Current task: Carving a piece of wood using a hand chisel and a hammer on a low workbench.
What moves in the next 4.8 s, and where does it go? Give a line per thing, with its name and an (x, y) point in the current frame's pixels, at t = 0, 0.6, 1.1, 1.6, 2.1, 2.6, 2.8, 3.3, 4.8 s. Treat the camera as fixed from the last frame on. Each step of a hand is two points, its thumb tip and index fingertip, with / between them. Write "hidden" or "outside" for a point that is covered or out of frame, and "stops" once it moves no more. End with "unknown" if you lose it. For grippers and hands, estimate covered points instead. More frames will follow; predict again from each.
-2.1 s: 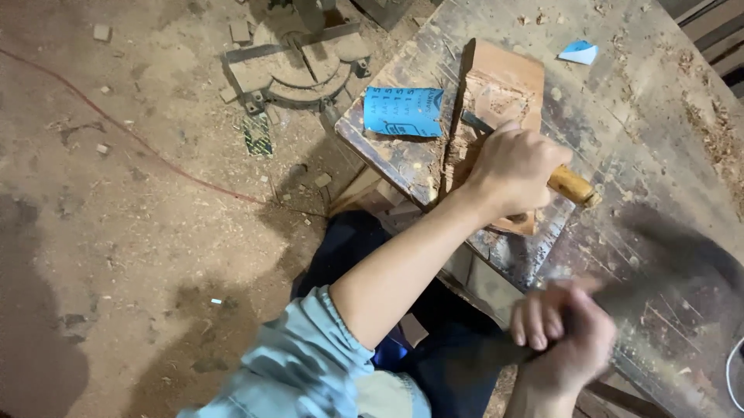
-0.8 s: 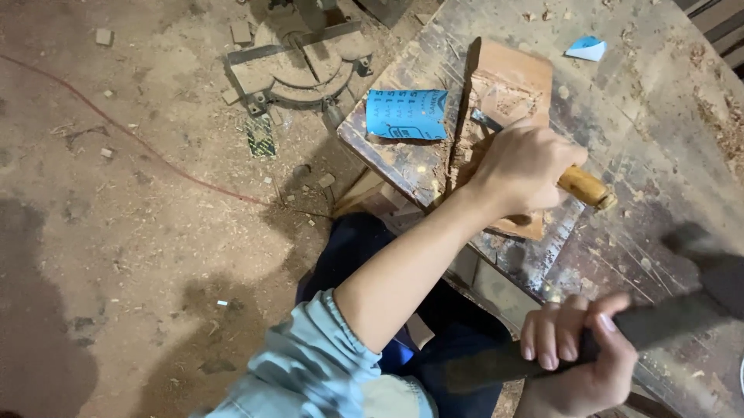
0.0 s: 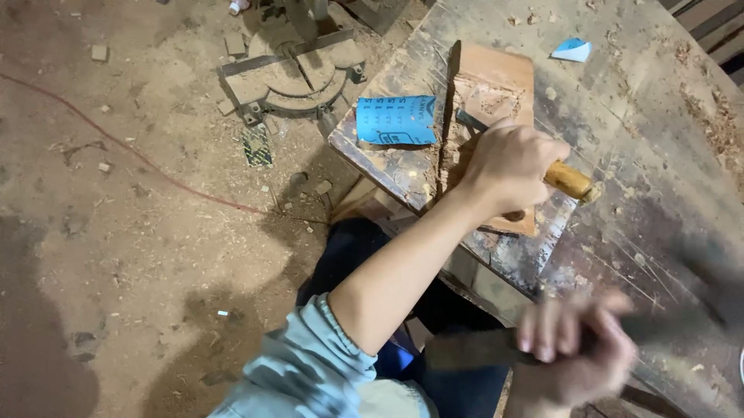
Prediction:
wooden-handled chisel: (557, 175) (555, 171) (554, 167) (553, 169) (553, 168) (548, 165) (552, 164) (558, 212) (588, 209)
claw hammer: (639, 330) (645, 337) (656, 319) (607, 280) (639, 316) (608, 275) (618, 301) (676, 371) (667, 391)
left hand: (533, 161)/(541, 180) (527, 157)/(537, 174) (536, 163)/(539, 168) (532, 163)/(538, 168) (525, 157)/(536, 168) (519, 148)/(537, 166) (519, 155)/(535, 170) (554, 200)/(539, 210) (590, 207)/(589, 208)
right hand: (602, 316)/(592, 322) (619, 308)/(610, 324) (622, 306)/(613, 314) (571, 283)/(571, 301) (591, 300)/(587, 311) (576, 284)/(575, 307) (577, 289)/(573, 301) (639, 361)/(630, 374) (622, 380)/(617, 389)

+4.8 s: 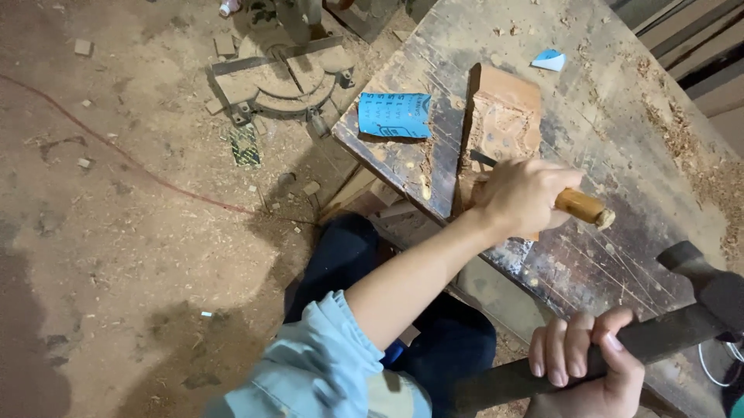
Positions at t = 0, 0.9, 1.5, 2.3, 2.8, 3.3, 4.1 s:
claw hammer: (639, 343) (660, 347) (629, 326) (556, 405) (602, 299) (617, 323) (650, 341)
left hand: (570, 200)/(569, 200) (585, 191)/(574, 193) (586, 196)/(565, 202) (575, 179)/(568, 189) (581, 181)/(565, 193) (575, 181)/(566, 192) (576, 176)/(556, 189)
right hand: (602, 337)/(599, 345) (627, 334)/(620, 345) (585, 317)/(581, 324) (664, 417)/(669, 411) (558, 297)/(555, 308) (565, 307)/(563, 312) (589, 315)/(585, 328)

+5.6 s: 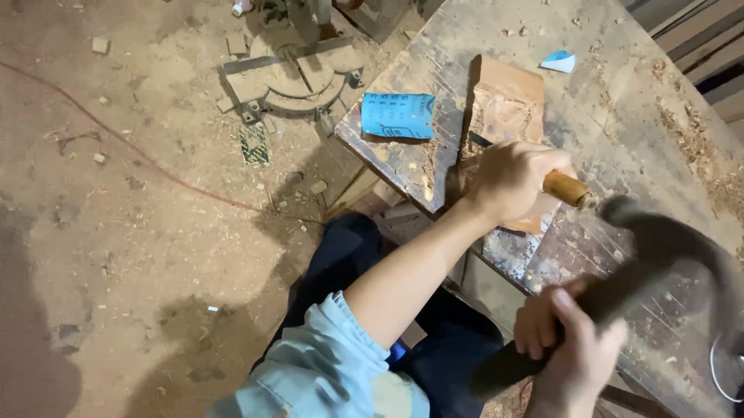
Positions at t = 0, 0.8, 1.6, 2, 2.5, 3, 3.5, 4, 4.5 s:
wooden-handled chisel: (555, 183) (560, 185) (551, 175) (559, 193) (556, 188) (565, 201) (561, 197) (560, 212) (464, 250)
claw hammer: (604, 301) (609, 294) (616, 301) (641, 319) (621, 301) (640, 318) (612, 289) (608, 400) (500, 412)
carved wooden block: (503, 139) (503, 139) (503, 139) (503, 139) (503, 139) (503, 139) (503, 139) (503, 139) (533, 165)
left hand: (574, 166)/(564, 177) (561, 173)/(562, 180) (549, 174)/(542, 176) (553, 182)/(557, 194) (553, 175)/(572, 180) (555, 187)/(551, 197) (562, 189)/(562, 189) (573, 205)/(554, 213) (440, 246)/(494, 216)
right hand: (554, 293)/(563, 300) (570, 295)/(568, 314) (570, 291)/(568, 305) (598, 308)/(593, 322) (579, 298)/(573, 310) (599, 309)/(594, 329) (581, 293)/(574, 300) (587, 384)/(568, 400) (503, 393)/(505, 400)

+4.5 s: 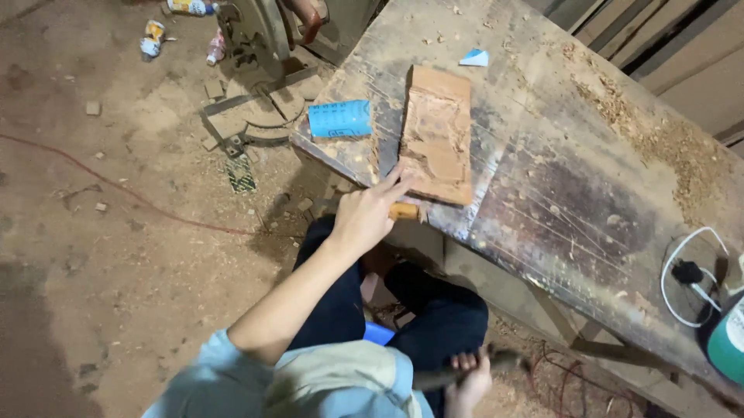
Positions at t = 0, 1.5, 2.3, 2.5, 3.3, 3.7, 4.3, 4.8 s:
wooden-handled chisel: (398, 210) (467, 195) (475, 157) (471, 151) (483, 163) (483, 164) (506, 185) (489, 169)
claw hammer: (479, 366) (478, 364) (550, 234) (533, 231) (518, 219) (508, 214) (534, 234) (541, 236)
left hand: (379, 211)/(414, 178) (486, 183)/(469, 197) (490, 139)/(479, 159) (480, 132)/(475, 155) (491, 153)/(487, 156) (491, 155)/(488, 159) (508, 172)/(502, 179) (498, 156)/(498, 165)
right hand: (479, 348)/(481, 354) (480, 344)/(484, 356) (533, 223)/(528, 233) (511, 230)/(509, 236) (492, 223)/(493, 232) (489, 224)/(487, 230) (510, 240)/(508, 238) (522, 239)/(515, 231)

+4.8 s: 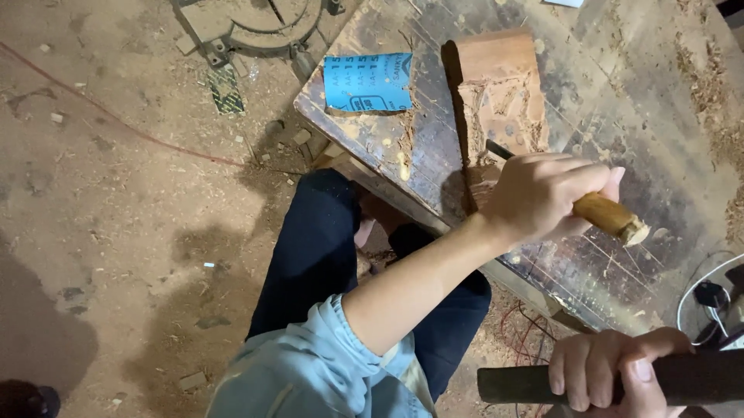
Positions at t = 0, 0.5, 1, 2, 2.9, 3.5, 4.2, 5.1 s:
wooden-handled chisel: (587, 207) (584, 198) (577, 200) (585, 190) (590, 188) (585, 187) (601, 200) (609, 180)
claw hammer: (672, 380) (677, 383) (660, 367) (648, 363) (658, 369) (665, 372) (688, 366) (692, 370)
left hand: (613, 197)/(600, 200) (606, 189)/(598, 191) (603, 194)/(591, 192) (597, 184)/(604, 176) (597, 181)/(599, 182) (604, 191)/(591, 184) (596, 183)/(589, 195) (612, 185)/(622, 163)
right hand: (634, 361)/(631, 356) (641, 362)/(636, 362) (621, 350)/(617, 350) (613, 340)/(606, 356) unknown

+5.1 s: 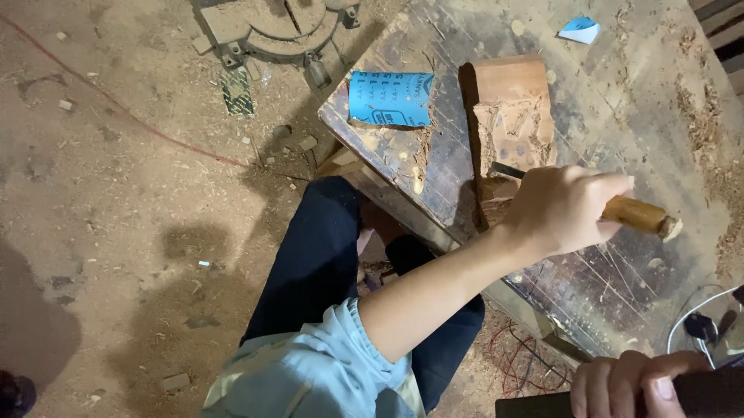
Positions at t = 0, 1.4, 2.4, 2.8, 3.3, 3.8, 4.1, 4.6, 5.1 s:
wooden-handled chisel: (614, 209) (599, 194) (597, 191) (593, 193) (602, 193) (598, 204) (591, 204) (593, 175) (583, 159)
claw hammer: (692, 395) (648, 334) (664, 398) (658, 333) (692, 357) (698, 377) (712, 390) (650, 327) (690, 354)
left hand: (616, 213)/(627, 194) (603, 191)/(609, 183) (608, 187)/(606, 184) (609, 188)/(598, 189) (593, 181)/(585, 197) (618, 187)/(614, 187) (620, 183)/(598, 193) (608, 161)/(610, 160) (595, 156)/(604, 141)
right hand: (659, 380)/(651, 386) (611, 335)/(612, 349) (675, 367)/(664, 387) (617, 332)/(613, 327) (647, 337)/(641, 344) (650, 355)/(645, 364) (668, 365)/(662, 370) (615, 327)/(611, 337) (626, 330)/(622, 338)

